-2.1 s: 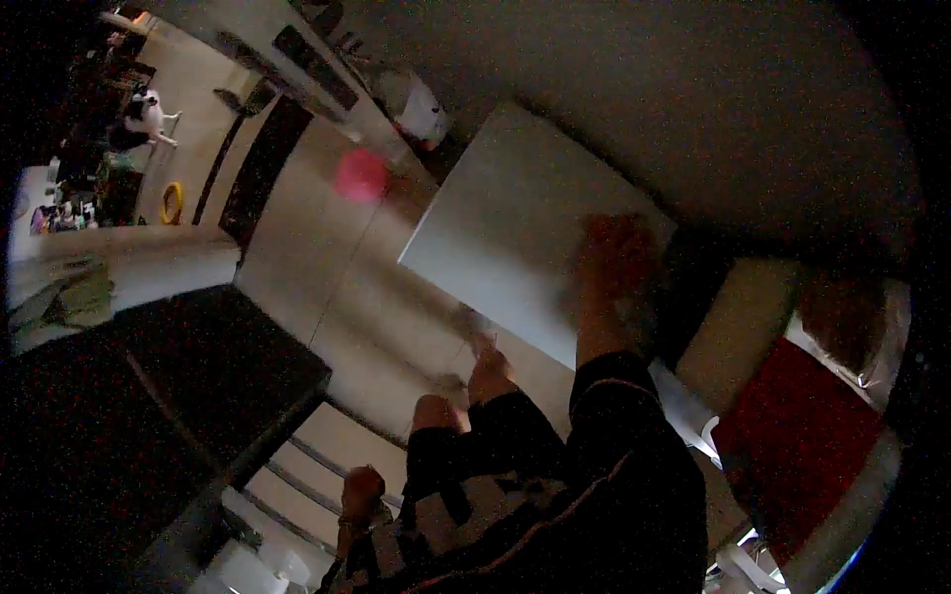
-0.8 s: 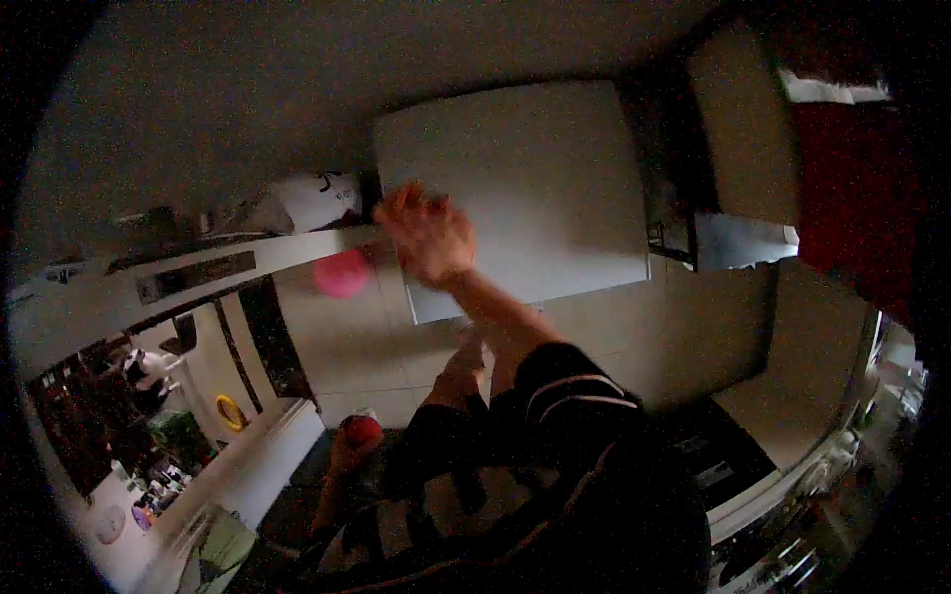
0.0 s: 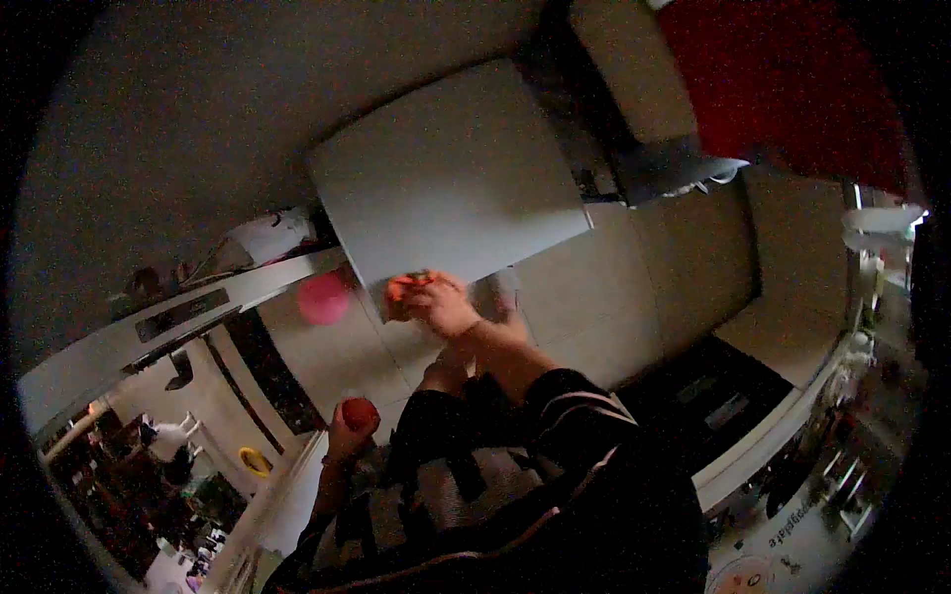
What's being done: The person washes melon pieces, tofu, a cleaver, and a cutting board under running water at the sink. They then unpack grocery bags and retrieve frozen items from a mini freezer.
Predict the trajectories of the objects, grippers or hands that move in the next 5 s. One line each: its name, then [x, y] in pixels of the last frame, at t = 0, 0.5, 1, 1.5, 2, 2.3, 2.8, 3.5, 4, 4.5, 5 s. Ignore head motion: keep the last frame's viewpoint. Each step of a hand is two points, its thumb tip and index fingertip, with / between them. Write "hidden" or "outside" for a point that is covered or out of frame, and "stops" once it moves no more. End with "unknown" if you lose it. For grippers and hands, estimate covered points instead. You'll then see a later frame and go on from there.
orange cloth: [416, 293] [693, 173] [676, 163] stops
red tomato with small white plastic bag: [358, 413] [375, 380] [363, 330] [357, 284] [363, 289] [377, 302] [383, 314] [295, 336] stops
gray mini freezer lid: [446, 181] [446, 181] [446, 181] [451, 178] [451, 182] [461, 191] [469, 195] [428, 190] [402, 186] [370, 182] [370, 173]
left hand: [374, 420]/[352, 400] [392, 391]/[369, 363] [380, 344]/[357, 318] [373, 304]/[364, 280] [380, 297]/[367, 288] [391, 318]/[380, 302] [406, 328]/[391, 311] [298, 351]/[293, 300] [286, 351]/[285, 316] [283, 348]/[283, 312] [283, 345]/[279, 312]
right hand: [420, 303]/[411, 292] [704, 173]/[715, 158] [577, 202]/[584, 194] [575, 199]/[584, 206] [592, 215]/[592, 219] [590, 216]/[603, 217] [614, 218]/[610, 218] [630, 146]/[645, 124] [481, 202]/[493, 175] [490, 187]/[497, 173] [429, 182]/[444, 153]

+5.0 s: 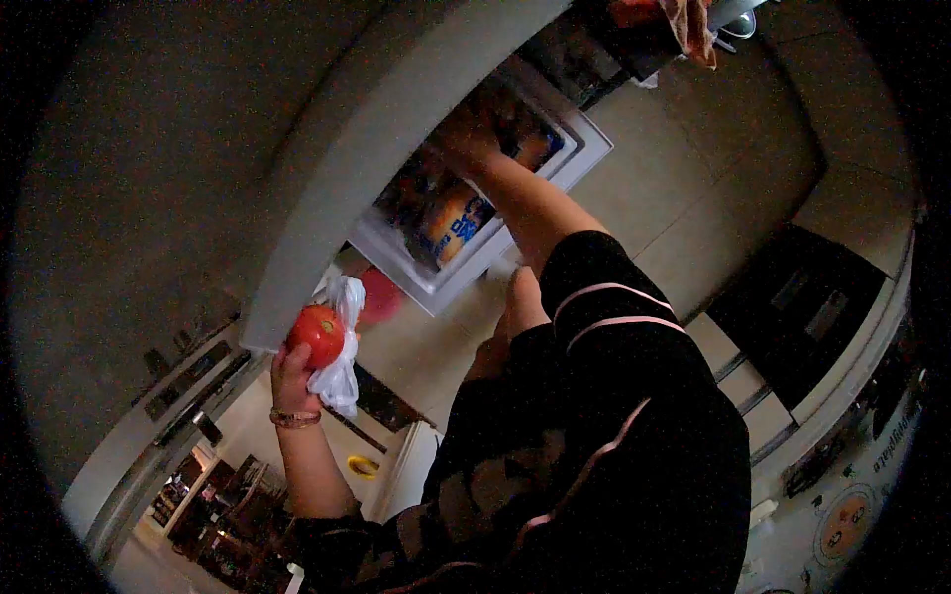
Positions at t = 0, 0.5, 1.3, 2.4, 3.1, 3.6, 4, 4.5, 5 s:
red tomato with small white plastic bag: [319, 337] [305, 348] [290, 363] [354, 353] [347, 222] [440, 175] [543, 127] hidden hidden
gray mini freezer lid: [357, 141] [372, 133] [362, 134] [417, 149] [431, 151] [431, 151] [431, 151] hidden hidden
clear plastic bag of frozen shrimp: hidden [486, 131] [592, 206] [647, 265] [682, 283] [826, 233] [888, 155] hidden hidden
left hand: [302, 345]/[302, 312] [304, 348]/[313, 315] [315, 343]/[313, 303] [397, 318]/[397, 290] [394, 220]/[370, 187] [426, 194]/[395, 163] [719, 149]/[700, 131] [826, 29]/[814, 21] unknown
right hand: [423, 126]/[428, 91] [524, 96]/[525, 89] [632, 165]/[620, 160] [690, 191]/[675, 192] [751, 244]/[733, 256] [856, 216]/[840, 218] unknown

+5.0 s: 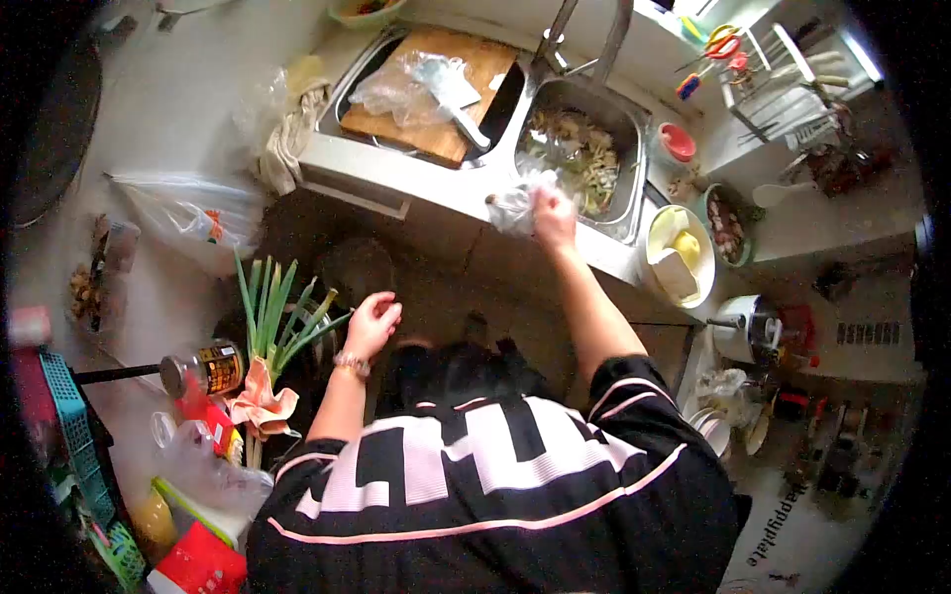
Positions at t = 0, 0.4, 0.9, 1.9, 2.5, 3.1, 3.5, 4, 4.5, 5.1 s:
clear plastic bag of frozen shrimp: [519, 208] [519, 182] [485, 175] [511, 161] [519, 156] [515, 134] [510, 141] [477, 126] [474, 130] [489, 161]
left hand: [399, 308]/[395, 298] [512, 204]/[501, 149] [468, 163]/[482, 155] [504, 156]/[503, 154] [500, 139]/[497, 138] [487, 90]/[493, 73] [483, 125]/[479, 110] [423, 102]/[412, 75] [462, 138]/[429, 71] [469, 143]/[434, 96]
right hand: [537, 189]/[537, 201] [560, 156]/[543, 160] [519, 192]/[524, 182] [519, 159]/[523, 151] [554, 156]/[562, 142] [562, 146]/[550, 147] [551, 187]/[548, 183] [546, 182]/[525, 168] [503, 143]/[485, 131] [513, 182]/[522, 164]

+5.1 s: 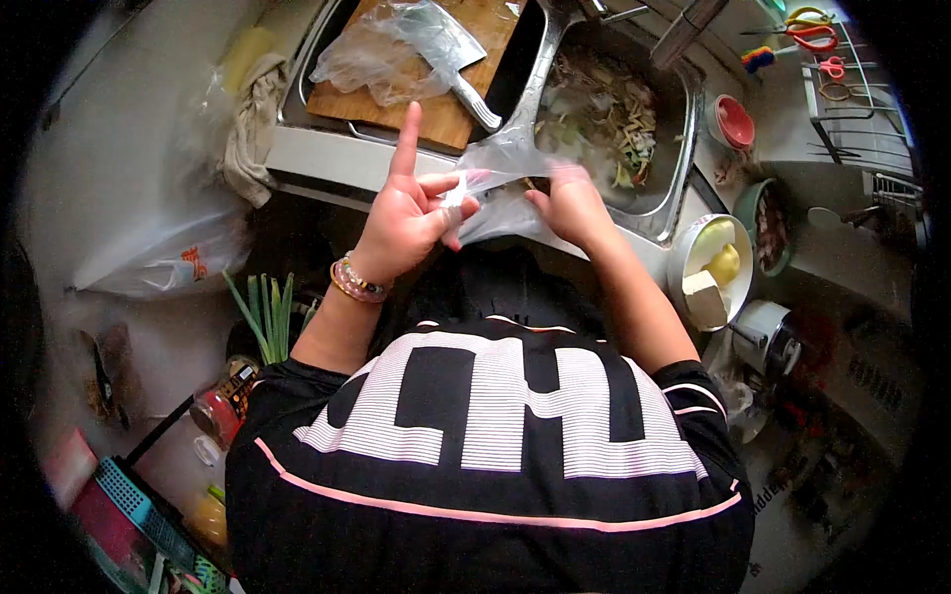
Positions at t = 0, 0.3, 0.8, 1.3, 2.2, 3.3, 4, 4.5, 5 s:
clear plastic bag of frozen shrimp: [501, 190] [515, 185] [510, 172] [486, 176] [469, 165] [477, 160] [470, 165] [455, 172] [455, 173]
clump of frozen shrimp: hidden hidden hidden [512, 182] [578, 155] [620, 158] [627, 157] [620, 162] [618, 163]
left hand: [470, 205]/[411, 112] [491, 198]/[427, 93] [486, 185]/[419, 83] [452, 167]/[367, 86] [385, 141]/[308, 106] [401, 174]/[342, 88] [413, 227]/[329, 113] [399, 221]/[294, 119] [394, 221]/[308, 122]
right hand: [533, 194]/[545, 166] [536, 206]/[546, 172] [537, 182]/[536, 160] [524, 200]/[521, 177] [609, 144]/[601, 136] [643, 167]/[639, 130] [643, 155]/[641, 131] [632, 152]/[623, 128] [628, 155]/[618, 132]

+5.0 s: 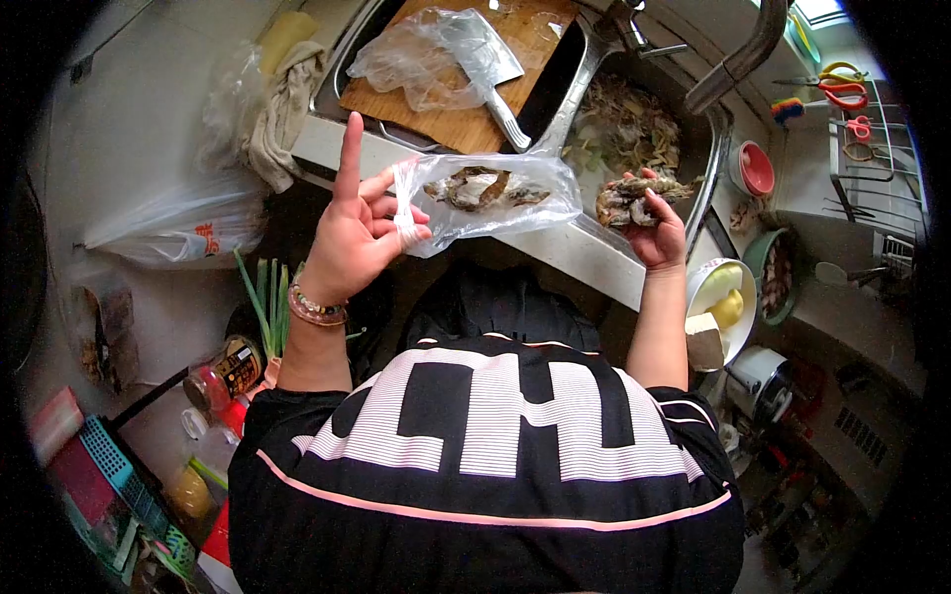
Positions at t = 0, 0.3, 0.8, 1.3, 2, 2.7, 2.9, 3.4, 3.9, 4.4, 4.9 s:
clear plastic bag of frozen shrimp: [484, 195] [486, 191] [486, 193] [480, 193] [447, 168] [454, 172] [490, 177] [464, 151] [393, 191] [413, 425] [386, 394]
left hand: [419, 232]/[347, 122] [422, 224]/[344, 120] [425, 232]/[353, 127] [417, 226]/[322, 127] [362, 187]/[290, 104] [391, 151]/[418, 92] [479, 224]/[484, 124] [451, 137]/[453, 127] [349, 175]/[351, 174] [364, 426]/[365, 424] [347, 400]/[352, 401]
right hand: [650, 193]/[643, 169] [654, 196]/[646, 173] [652, 196]/[643, 174] [660, 192]/[652, 173] [657, 191]/[650, 177] [645, 180]/[637, 164] [642, 176]/[636, 163] [629, 198]/[635, 179] [645, 157]/[642, 145] [660, 72]/[666, 58] [652, 70]/[656, 58]

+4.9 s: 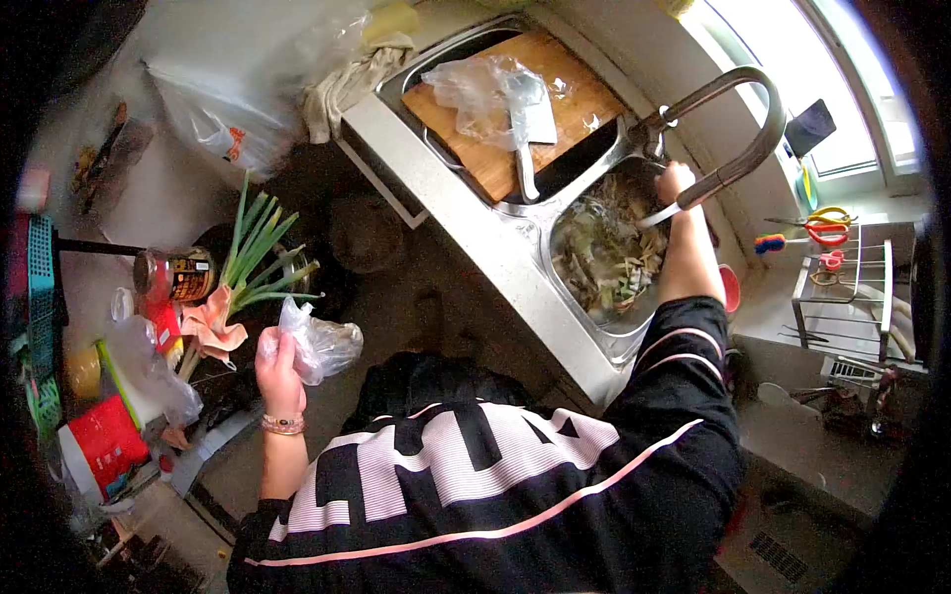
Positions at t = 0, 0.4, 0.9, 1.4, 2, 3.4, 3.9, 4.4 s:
red tomato with small white plastic bag: hidden hidden hidden hidden [164, 459] [164, 459] [167, 450] [180, 482]
clear plastic bag of frozen shrimp: [322, 346] [324, 315] [332, 324] [320, 350] [267, 440] [184, 492] [192, 496] [195, 503]
left hand: [285, 334]/[289, 336] [291, 300]/[293, 298] [301, 313]/[302, 300] [289, 349]/[284, 334] [231, 439]/[229, 432] [171, 495]/[164, 492] [173, 457]/[161, 444] [174, 485]/[184, 476]
right hand: [661, 178]/[669, 169] [633, 193]/[626, 192] [653, 170]/[660, 194] [676, 167]/[672, 172] [591, 211]/[589, 197] [180, 488]/[177, 484] [192, 496]/[190, 490] [197, 505]/[193, 498]

